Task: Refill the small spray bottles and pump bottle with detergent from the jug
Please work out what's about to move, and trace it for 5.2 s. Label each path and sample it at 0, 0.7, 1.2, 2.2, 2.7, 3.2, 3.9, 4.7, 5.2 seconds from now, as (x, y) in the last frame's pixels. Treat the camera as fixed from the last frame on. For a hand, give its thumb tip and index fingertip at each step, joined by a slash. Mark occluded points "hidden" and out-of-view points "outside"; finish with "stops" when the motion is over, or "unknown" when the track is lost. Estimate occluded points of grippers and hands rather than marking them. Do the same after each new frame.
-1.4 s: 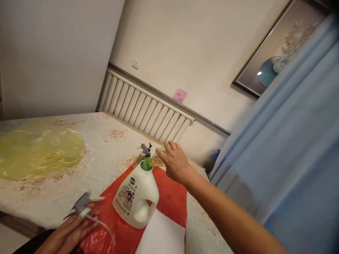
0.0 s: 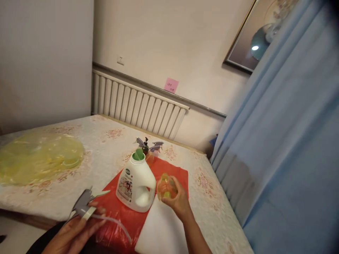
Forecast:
grey trigger spray head with tube: (84, 203) (124, 190) (143, 199) (151, 201) (157, 200) (165, 201) (169, 204) stops
small round yellow-green spray bottle: (167, 188) (163, 225) (161, 226) (159, 227) (162, 221) (166, 222) (167, 221) (164, 222) (166, 224)
left hand: (88, 218)/(89, 207) (139, 202)/(133, 187) (150, 211)/(148, 197) (157, 214)/(157, 205) (160, 210)/(160, 203) (167, 211)/(168, 202) (166, 214)/(170, 207) (165, 212)/(167, 205) (168, 212)/(167, 204)
right hand: (162, 199)/(168, 176) (159, 244)/(166, 207) (156, 247)/(165, 207) (153, 248)/(163, 209) (155, 237)/(164, 204) (167, 220)/(171, 199) (166, 212)/(169, 209) (167, 212)/(169, 210) (182, 214)/(182, 208)

